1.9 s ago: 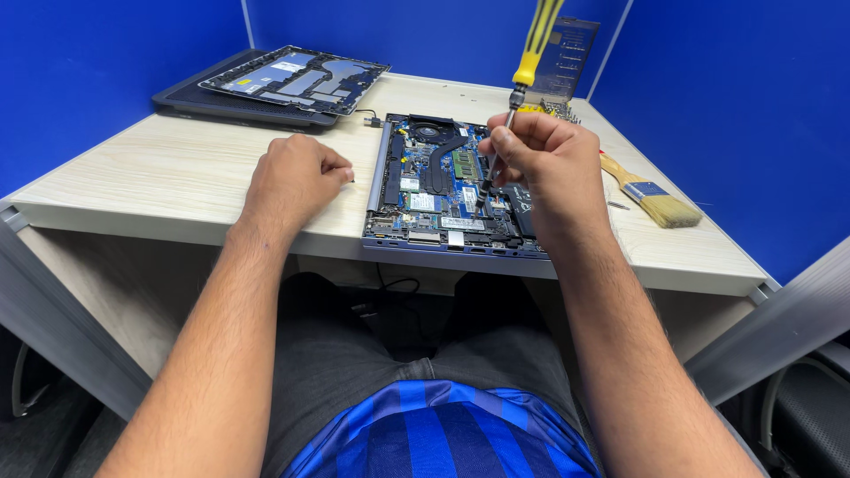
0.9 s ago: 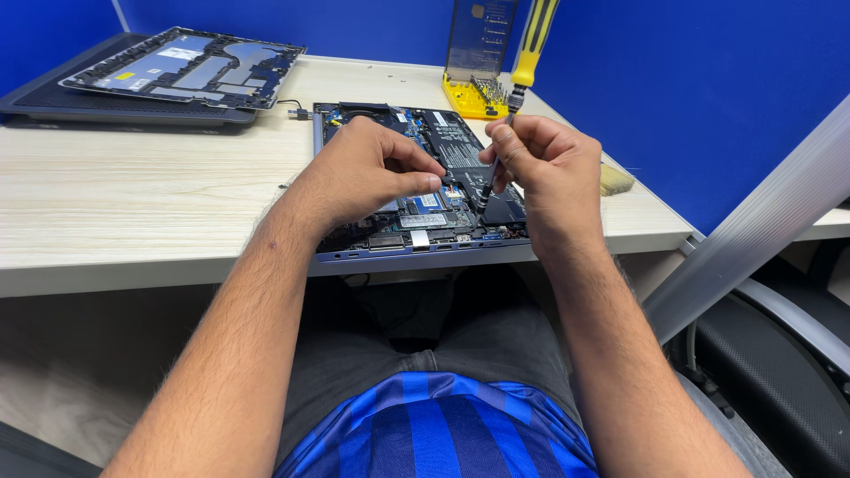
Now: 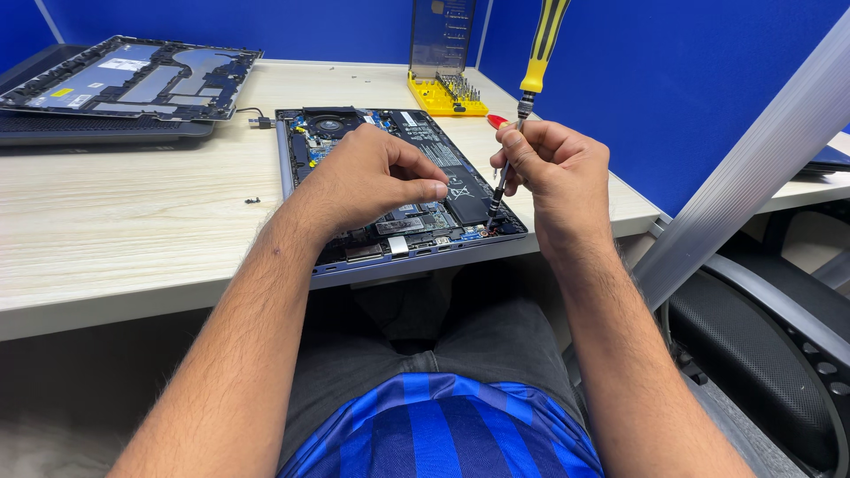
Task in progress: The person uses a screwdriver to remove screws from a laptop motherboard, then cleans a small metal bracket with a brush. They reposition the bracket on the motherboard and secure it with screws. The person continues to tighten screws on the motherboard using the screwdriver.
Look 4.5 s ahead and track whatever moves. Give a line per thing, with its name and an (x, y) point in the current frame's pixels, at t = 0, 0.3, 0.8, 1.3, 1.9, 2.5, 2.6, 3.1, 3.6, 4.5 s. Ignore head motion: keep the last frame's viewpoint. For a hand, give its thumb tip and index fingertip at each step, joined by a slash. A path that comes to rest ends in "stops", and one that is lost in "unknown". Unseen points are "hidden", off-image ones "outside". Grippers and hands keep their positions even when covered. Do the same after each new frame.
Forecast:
yellow and black screwdriver: (526, 105) (525, 107) (546, 103) (539, 105) (532, 102) (528, 99) (524, 101) (492, 109) (489, 107) (454, 110)
left hand: (443, 194)/(441, 182) (444, 193)/(444, 179) (452, 204)/(457, 192) (432, 197)/(433, 189) (427, 221)/(426, 207) (405, 201)/(405, 191) (399, 197)/(399, 188) (419, 207)/(423, 196) (418, 216)/(426, 202) (452, 86)/(468, 68)
right hand: (506, 132)/(500, 140) (506, 134)/(499, 141) (524, 128)/(515, 133) (528, 130)/(519, 137) (529, 124)/(515, 133) (516, 109)/(505, 135) (509, 110)/(500, 135) (475, 124)/(470, 154) (474, 124)/(468, 154) (442, 140)/(434, 165)

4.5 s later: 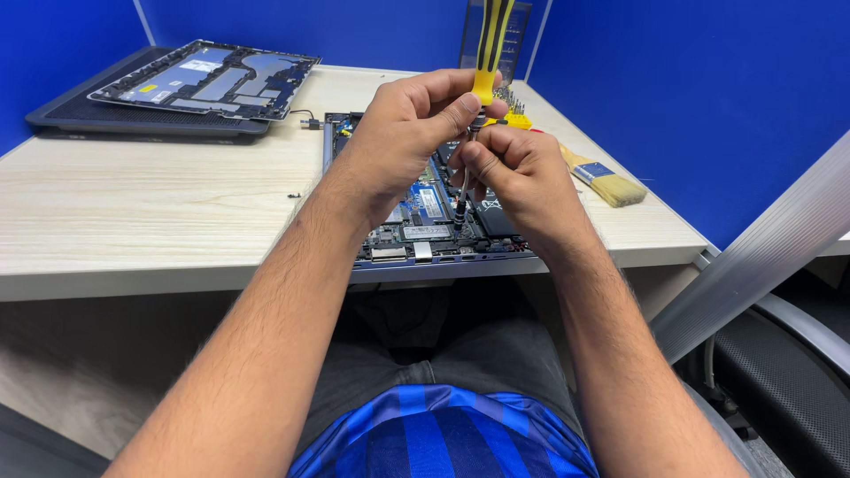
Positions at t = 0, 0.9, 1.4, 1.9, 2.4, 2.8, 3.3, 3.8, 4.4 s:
yellow and black screwdriver: (478, 117) (478, 111) (481, 120) (487, 117) (492, 120) (538, 87) (549, 86) (552, 97) (548, 93)
tiny black screw: (457, 235) (454, 233) (461, 236) (460, 233) (464, 234) (468, 218) (417, 194) (295, 197) hidden
left hand: (476, 93)/(495, 78) (505, 104)/(486, 85) (480, 144)/(489, 135) (491, 161)/(477, 153) (498, 164)/(476, 156) (450, 203)/(445, 185) (412, 199)/(409, 187) (286, 201)/(284, 196) (363, 258)/(360, 234)
right hand: (464, 146)/(455, 169) (460, 167)/(459, 168) (470, 181)/(467, 176) (467, 187)/(458, 173) (468, 191)/(460, 170) (489, 146)/(485, 162) (492, 129)/(486, 149) (498, 137)/(492, 155) (521, 130)/(504, 145)

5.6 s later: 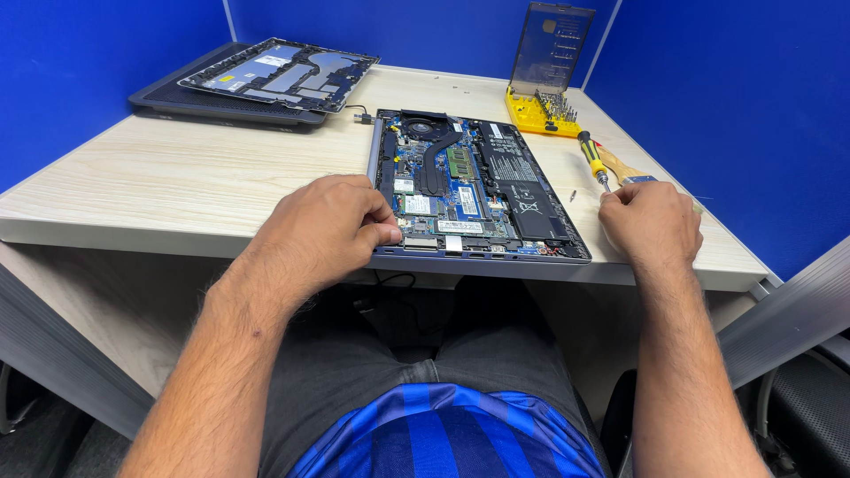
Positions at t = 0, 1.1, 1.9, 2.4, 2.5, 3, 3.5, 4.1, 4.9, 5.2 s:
left hand: (396, 235)/(379, 237) (414, 250)/(402, 231) (394, 268)/(377, 232) (389, 263)/(365, 235) (388, 260)/(365, 238) (384, 244)/(371, 229) (387, 251)/(373, 230) (385, 236)/(378, 224) (429, 267)/(422, 224) (425, 269)/(416, 226)
right hand: (608, 204)/(609, 202) (466, 264)/(464, 233) (460, 255)/(461, 234) (456, 260)/(454, 228) (458, 264)/(456, 228) (537, 250)/(545, 230) (511, 255)/(523, 234) (516, 239)/(523, 241) (451, 255)/(452, 233) (448, 256)/(449, 234)

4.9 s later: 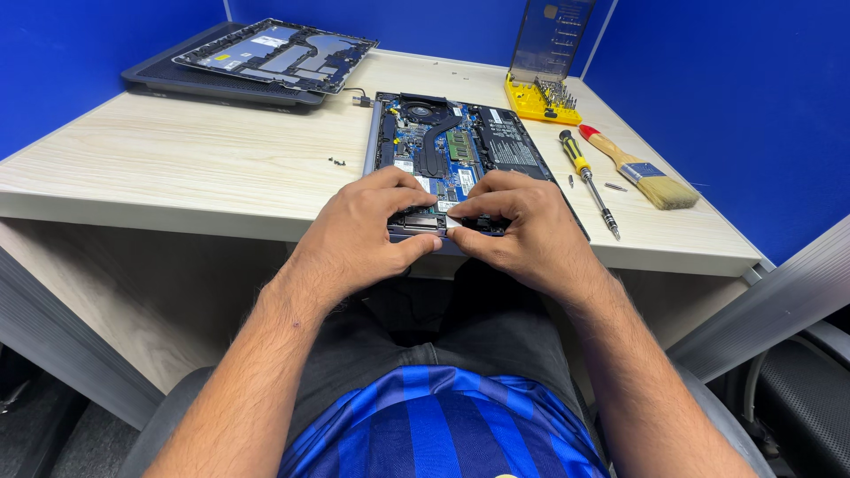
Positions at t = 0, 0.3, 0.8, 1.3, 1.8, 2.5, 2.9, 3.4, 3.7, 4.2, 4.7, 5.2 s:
yellow and black screwdriver: (587, 177) (587, 177) (587, 177) (587, 177) (587, 177) (587, 177) (587, 177) (572, 149) (597, 113) (509, 47) (503, 44) (486, 34)
left hand: (435, 245)/(429, 204) (432, 246)/(423, 205) (395, 239)/(374, 209) (388, 249)/(374, 216) (388, 247)/(369, 215) (415, 236)/(397, 202) (435, 229)/(425, 179) (449, 183)/(440, 178) (453, 184)/(441, 182) (474, 171)/(467, 166) (475, 174)/(466, 171) (477, 170)/(483, 169)
right hand: (456, 233)/(457, 212) (454, 234)/(455, 213) (456, 233)/(457, 213) (458, 234)/(458, 215) (459, 234)/(458, 213) (464, 240)/(462, 205) (491, 234)/(507, 194) (585, 185)/(605, 184) (607, 153)/(615, 157) (495, 126)/(491, 135) (492, 127)/(489, 134) (482, 130)/(476, 141)

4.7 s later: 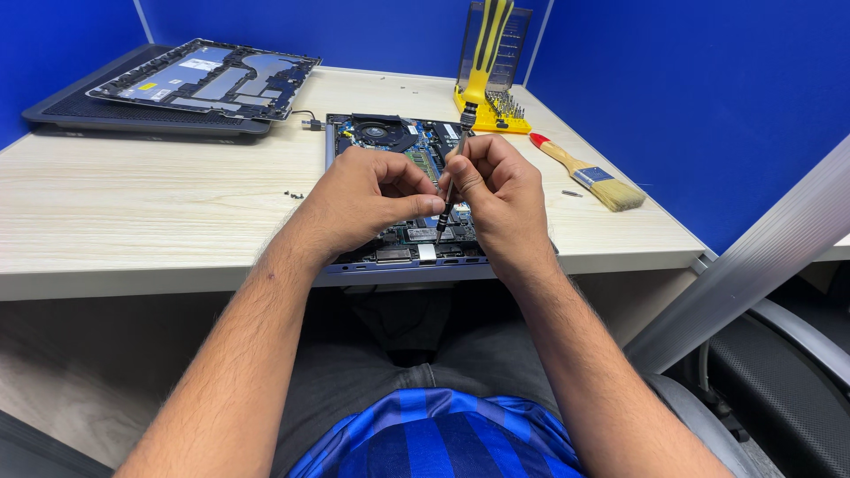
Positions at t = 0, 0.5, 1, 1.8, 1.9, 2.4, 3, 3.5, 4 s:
yellow and black screwdriver: (467, 118) (455, 119) (469, 117) (458, 124) (459, 122) (458, 121) (458, 122) (470, 122) (543, 82)
tiny black screw: (438, 243) (438, 243) (434, 238) (435, 247) hidden hidden hidden hidden (446, 205)
left hand: (440, 207)/(430, 202) (442, 202)/(447, 199) (455, 198)/(456, 195) (457, 213)/(449, 201) (459, 215)/(448, 201) (453, 210)/(453, 183) (451, 213)/(452, 186) (452, 204)/(445, 173) (447, 215)/(438, 200)
right hand: (454, 159)/(450, 164) (444, 163)/(438, 172) (446, 97)/(453, 80) (471, 97)/(440, 94) (452, 121)/(441, 108) (447, 162)/(444, 146) (447, 168)/(443, 148) (449, 163)/(442, 148) (502, 107)/(495, 106)

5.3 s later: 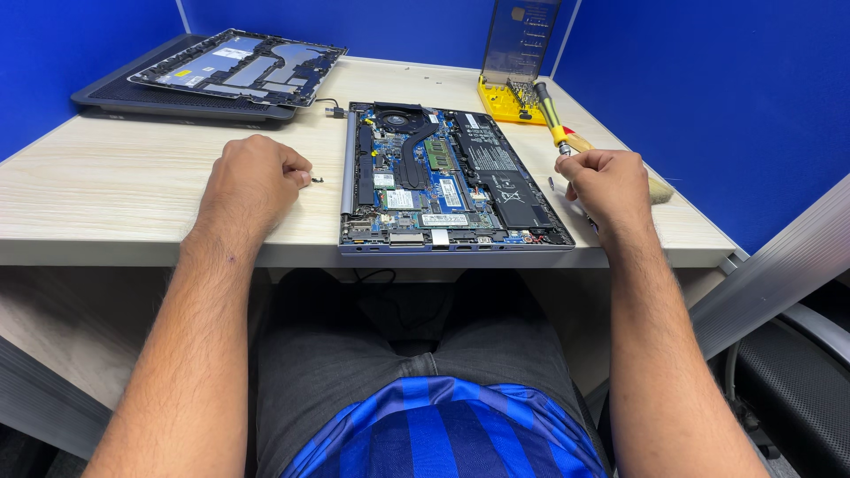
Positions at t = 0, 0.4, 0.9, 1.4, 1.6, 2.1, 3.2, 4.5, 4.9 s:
yellow and black screwdriver: (563, 149) (581, 138) (570, 177) stops
left hand: (305, 178)/(306, 174) (390, 214)/(383, 196) (407, 236)/(393, 216) (392, 259)/(377, 232) (377, 255)/(365, 233) (367, 246)/(357, 237) (352, 236)/(355, 232) (341, 237)/(343, 232) (346, 234)/(345, 231)
right hand: (561, 164)/(562, 172) (579, 157)/(576, 162) (577, 197)/(579, 188) (482, 244)/(481, 215) (465, 259)/(465, 222) (491, 260)/(498, 218) (498, 256)/(507, 241) (511, 239)/(505, 228) (511, 236)/(507, 225)

